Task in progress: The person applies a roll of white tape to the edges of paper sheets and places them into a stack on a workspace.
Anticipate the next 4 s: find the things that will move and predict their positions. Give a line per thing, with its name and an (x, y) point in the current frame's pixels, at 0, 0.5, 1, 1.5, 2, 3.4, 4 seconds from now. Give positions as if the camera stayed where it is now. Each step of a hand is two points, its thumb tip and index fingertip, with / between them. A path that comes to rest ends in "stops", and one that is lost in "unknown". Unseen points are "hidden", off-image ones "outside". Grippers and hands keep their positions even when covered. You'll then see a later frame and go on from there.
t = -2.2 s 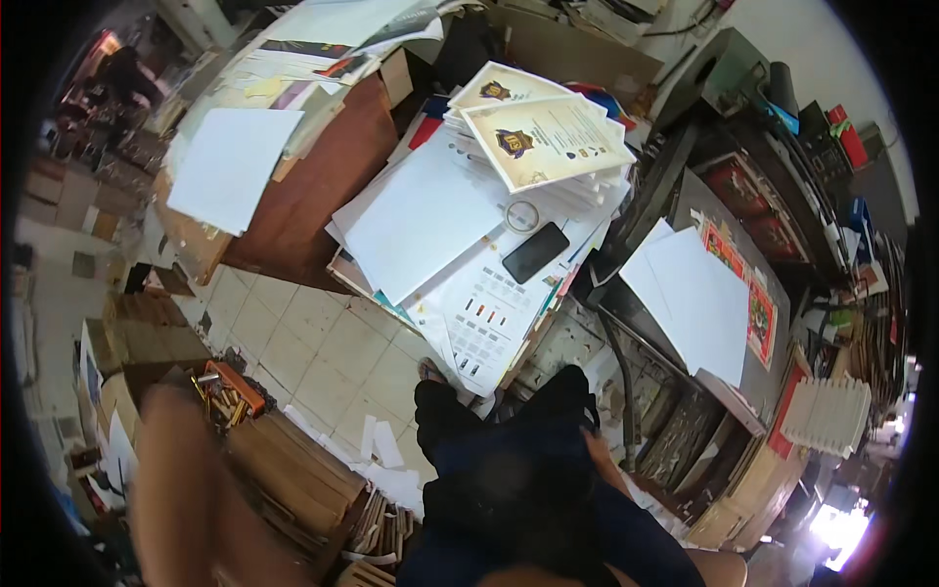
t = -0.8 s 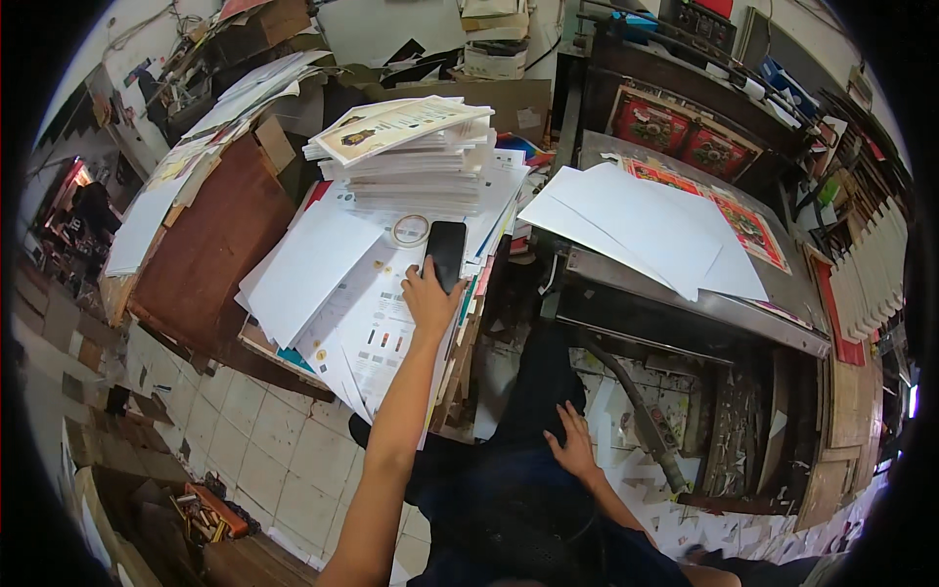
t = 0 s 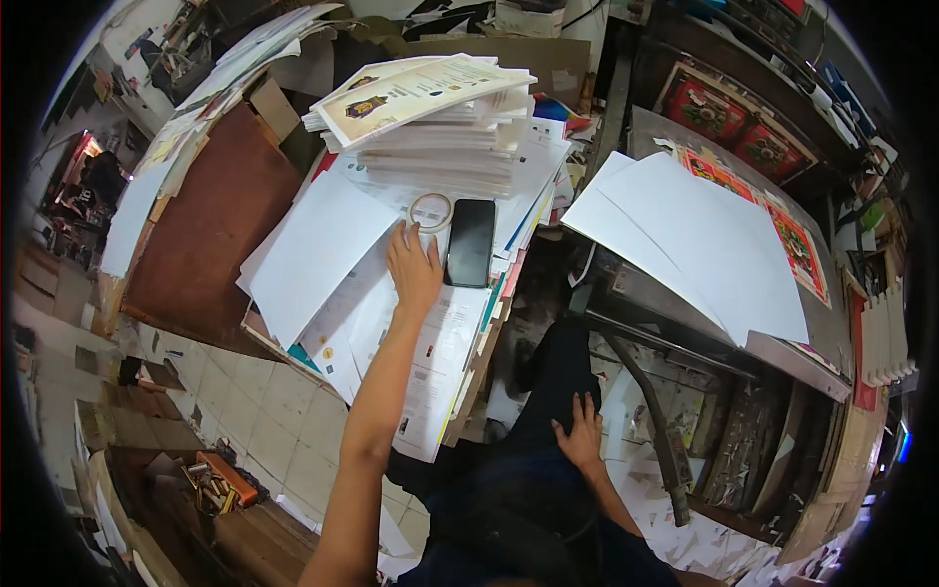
roll of white tape: (430, 211) (421, 215) (482, 343) (498, 352) (498, 369) (574, 354) (577, 374)
left hand: (438, 237)/(417, 220) (433, 232)/(427, 225) (454, 331)/(460, 322) (476, 379)/(471, 360) (479, 378)/(481, 360) (476, 289)/(458, 276) (494, 286)/(466, 257)
right hand: (555, 420)/(578, 389) (545, 404)/(576, 363) (530, 362)/(549, 316) (523, 358)/(513, 349) (521, 369)/(520, 347) (560, 358)/(547, 348) (558, 374)/(555, 367)

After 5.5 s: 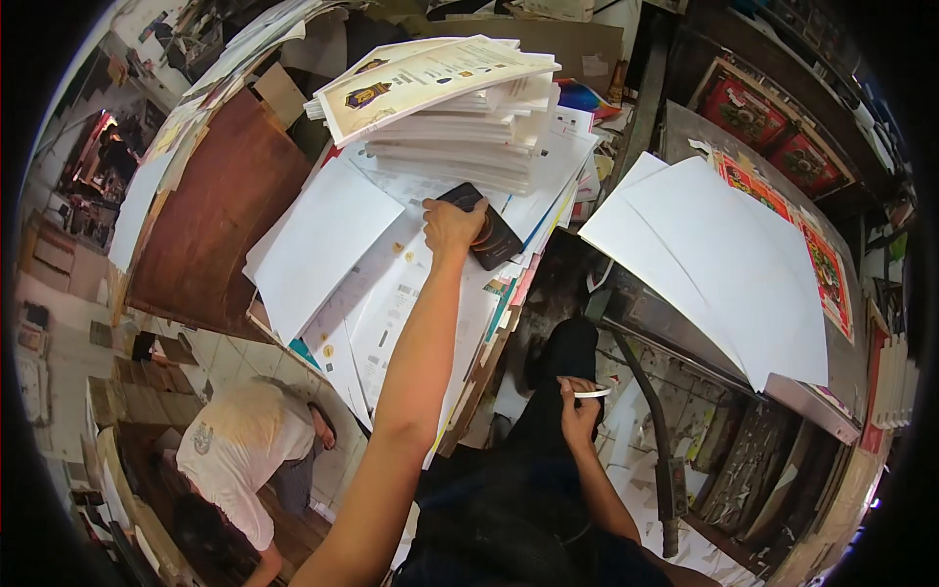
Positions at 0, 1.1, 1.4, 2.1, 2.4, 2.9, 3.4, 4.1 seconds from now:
roll of white tape: (587, 393) (550, 395) (580, 398) (478, 401) (508, 411) (537, 374) (473, 368) (583, 379)
white paper sheet: (323, 242) (323, 242) (326, 250) (382, 341) (382, 341) (390, 327) (383, 336) (346, 352)
left hand: (483, 192)/(427, 202) (448, 359)/(426, 329) (361, 305)/(352, 269) (466, 423)/(455, 403) (473, 434)/(470, 422) (430, 396)/(408, 364) (413, 413)/(386, 388) (305, 414)/(308, 410)
right hand: (564, 380)/(560, 376) (543, 383)/(524, 361) (576, 384)/(561, 357) (509, 363)/(471, 331) (478, 413)/(464, 384) (494, 378)/(505, 330) (435, 374)/(443, 324) (543, 364)/(573, 324)

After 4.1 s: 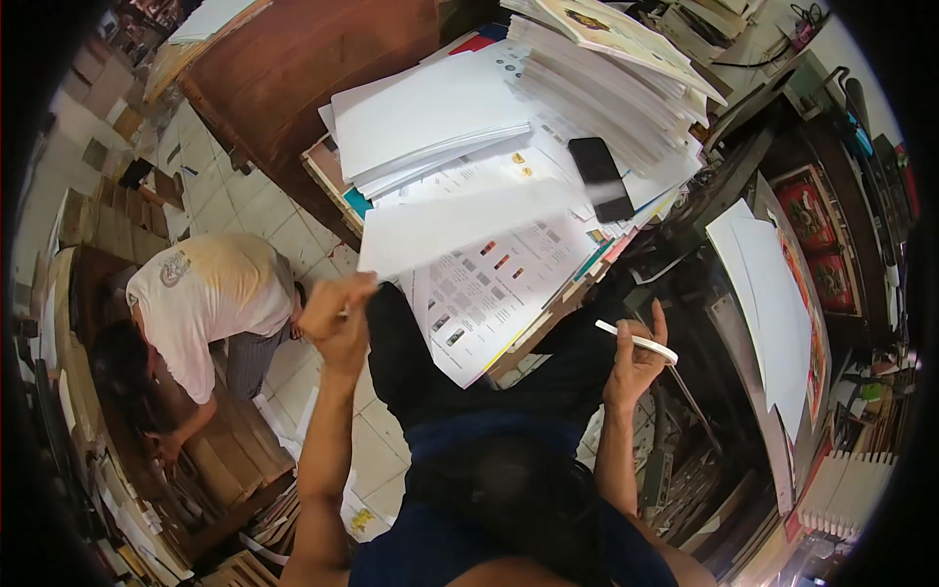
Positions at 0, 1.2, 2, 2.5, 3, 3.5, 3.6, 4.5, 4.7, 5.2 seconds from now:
roll of white tape: (648, 346) (527, 285) (499, 281) (474, 270) (472, 273) (512, 261) (564, 255) (601, 259) (600, 260) (589, 259)
white paper sheet: (462, 227) (487, 199) (491, 194) (484, 194) (485, 194) (490, 194) stops
left hand: (364, 282)/(368, 278) (437, 288)/(418, 261) (435, 289)/(415, 255) (434, 295)/(406, 261) (434, 296)/(410, 272) (430, 296)/(414, 279) (428, 296)/(412, 278) (420, 296)/(407, 279) (420, 296)/(406, 279) (419, 280)/(413, 262)
right hand: (622, 321)/(656, 297) (479, 279)/(500, 238) (459, 279)/(470, 238) (435, 267)/(442, 230) (432, 268)/(437, 232) (473, 254)/(484, 226) (521, 243)/(534, 220) (563, 249)/(572, 229) (562, 250)/(571, 229) (552, 255)/(556, 235)

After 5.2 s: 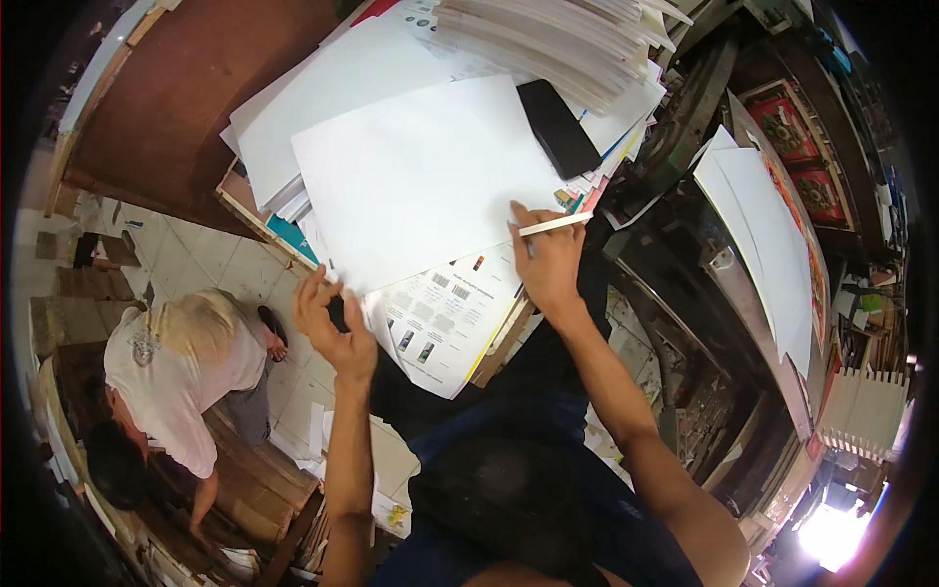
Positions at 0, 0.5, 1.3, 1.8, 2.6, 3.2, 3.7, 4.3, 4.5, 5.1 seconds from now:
roll of white tape: (556, 223) (570, 253) (563, 251) (577, 266) (564, 303) (635, 308) (646, 307) (644, 314) (632, 312) (621, 333)
white paper sheet: (425, 181) (397, 207) (400, 203) (385, 208) (376, 208) (416, 280) hidden hidden hidden hidden
white paper sheet: (323, 91) (323, 91) (323, 91) (323, 91) (323, 91) (323, 91) (323, 91) (323, 91) (339, 99) (410, 202)
left hand: (369, 295)/(357, 278) (451, 267)/(439, 230) (450, 267)/(438, 231) (495, 271)/(480, 233) (496, 267)/(477, 228) (440, 372)/(440, 290) unknown
right hand: (512, 227)/(512, 204) (516, 252)/(532, 227) (520, 249)/(524, 226) (530, 261)/(541, 240) (521, 288)/(522, 271) (602, 283)/(608, 270) (614, 280)/(620, 269) (612, 288)/(618, 274) (598, 290)/(605, 276) (584, 311)/(589, 305)

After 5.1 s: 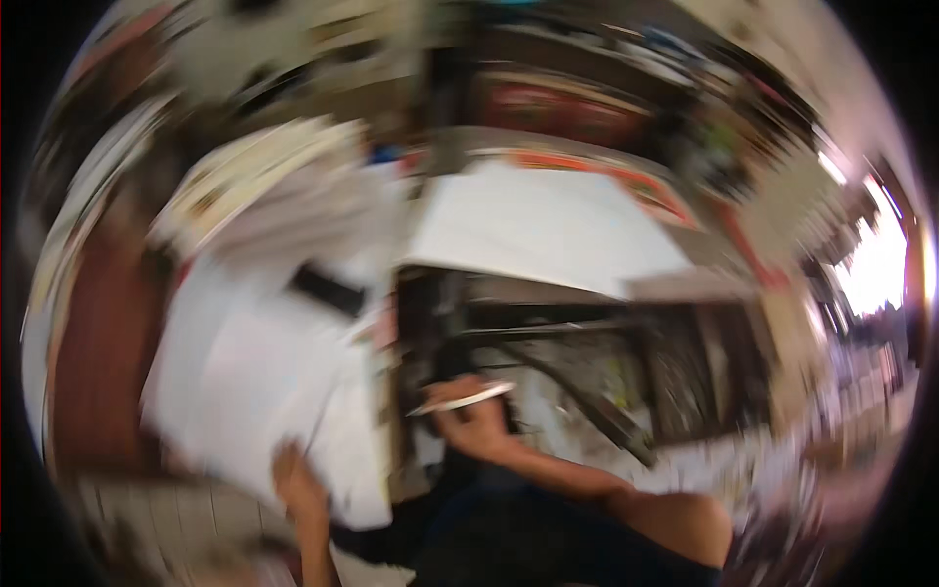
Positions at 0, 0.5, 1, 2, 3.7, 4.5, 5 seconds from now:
roll of white tape: (472, 396) (477, 398) (447, 408) (439, 412) (346, 452) (347, 419) (375, 364)
white paper sheet: (293, 404) (278, 358) (300, 357) (303, 355) (300, 389) stops
left hand: (300, 462)/(291, 440) (321, 446)/(305, 428) (346, 454)/(334, 436) (377, 440)/(374, 439) (354, 498)/(314, 495) (355, 502)/(329, 494) (352, 502)/(326, 495)
right hand: (432, 404)/(429, 398) (440, 409)/(440, 388) (415, 422)/(411, 403) (404, 426)/(402, 399) (322, 472)/(301, 456) (325, 446)/(310, 418) (350, 389)/(340, 366)

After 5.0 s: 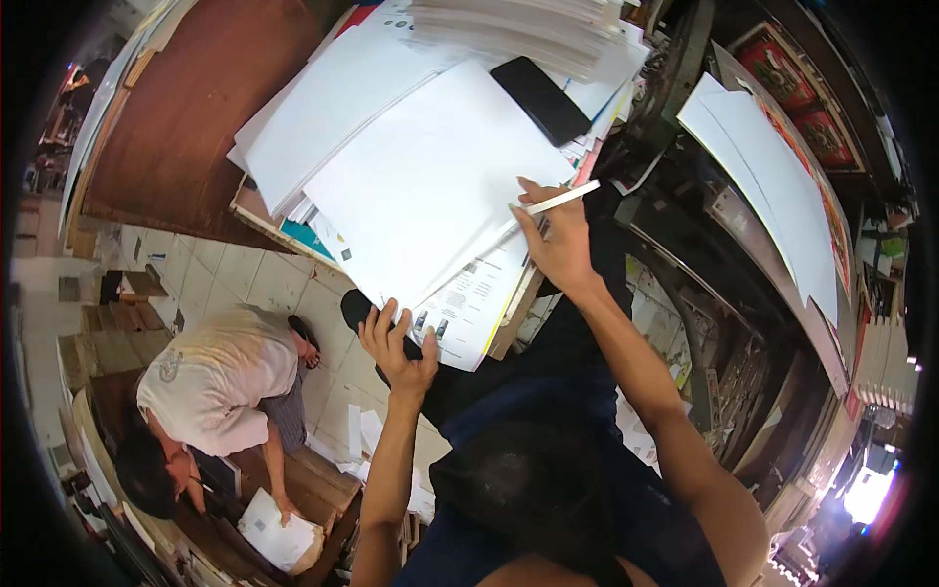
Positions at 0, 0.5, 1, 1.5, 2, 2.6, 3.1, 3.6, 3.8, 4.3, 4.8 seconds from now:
roll of white tape: (562, 198) (548, 201) (541, 197) (554, 234) (497, 237) (591, 232) (586, 237) (585, 238) (584, 239) (560, 253) (594, 249)
white paper sheet: (433, 179) (434, 181) (437, 181) (447, 214) (418, 186) (424, 187) (424, 189) (423, 189) (423, 189) (403, 197) (405, 195)
left hand: (430, 328)/(407, 308) (422, 328)/(403, 309) (395, 324)/(385, 308) (400, 309)/(390, 302) (413, 255)/(385, 221) (432, 254)/(412, 227) (433, 255)/(413, 228) unknown
right hand: (516, 209)/(522, 178) (511, 212)/(511, 189) (510, 216)/(506, 193) (516, 244)/(517, 226) (455, 249)/(462, 231) (549, 229)/(557, 208) (547, 238)/(550, 214) (546, 240)/(548, 217) (545, 240)/(548, 217) (524, 256)/(525, 231) (550, 252)/(557, 227)

